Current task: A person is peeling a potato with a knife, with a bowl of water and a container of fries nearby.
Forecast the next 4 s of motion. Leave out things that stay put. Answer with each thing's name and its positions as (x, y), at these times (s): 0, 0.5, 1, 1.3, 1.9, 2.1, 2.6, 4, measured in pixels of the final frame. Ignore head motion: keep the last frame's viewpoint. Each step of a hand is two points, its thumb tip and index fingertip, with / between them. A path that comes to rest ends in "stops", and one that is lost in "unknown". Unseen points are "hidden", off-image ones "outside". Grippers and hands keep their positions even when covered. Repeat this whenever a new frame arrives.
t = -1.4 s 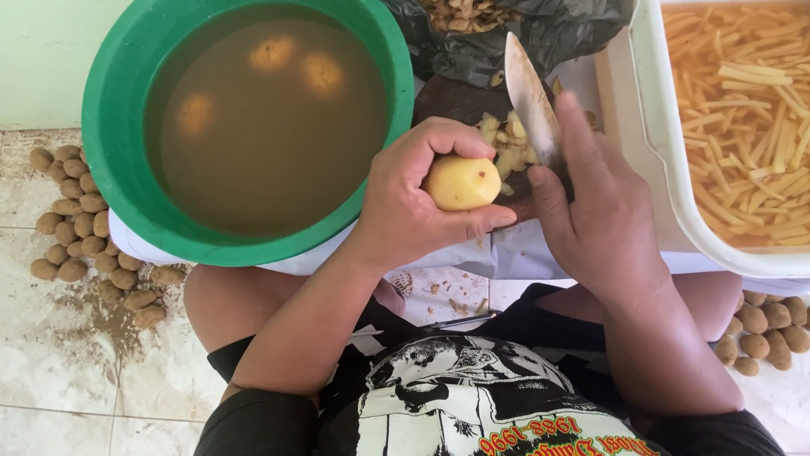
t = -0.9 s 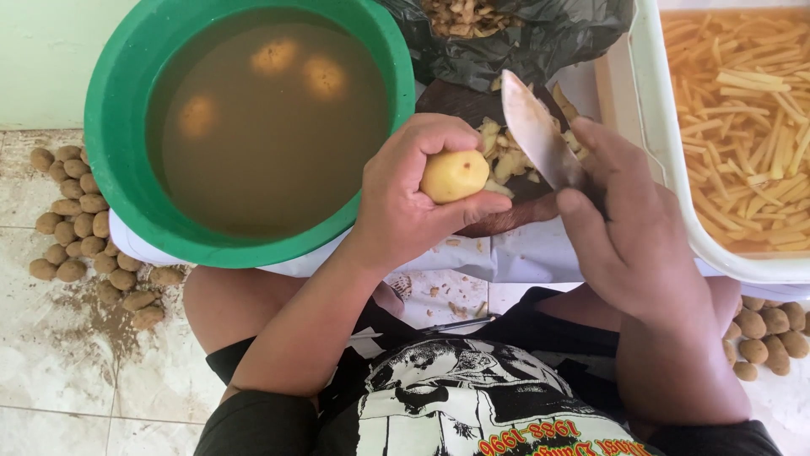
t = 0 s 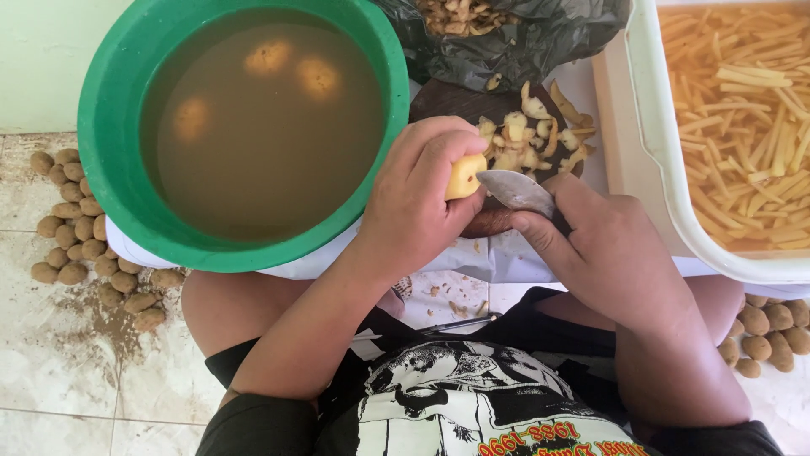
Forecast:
peeled yellow potato: (461, 175) (462, 170) (465, 176) (468, 170) (436, 154) (431, 152) (460, 173) (463, 217)
black-handled kitchen knife: (534, 199) (528, 196) (528, 196) (528, 195) (519, 210) (515, 206) (513, 214) (518, 223)
left hand: (472, 176)/(478, 147) (455, 159)/(476, 132) (426, 196)/(480, 156) (457, 148)/(490, 137) (470, 127)/(487, 135) (479, 130)/(489, 129) (488, 150)/(507, 131) (458, 246)/(508, 130)
right hand: (521, 222)/(564, 224) (512, 218)/(554, 222) (514, 219)/(562, 222) (518, 215)/(559, 228) (508, 221)/(539, 260) (504, 217)/(531, 252) (497, 217)/(498, 215) (499, 238)/(504, 216)

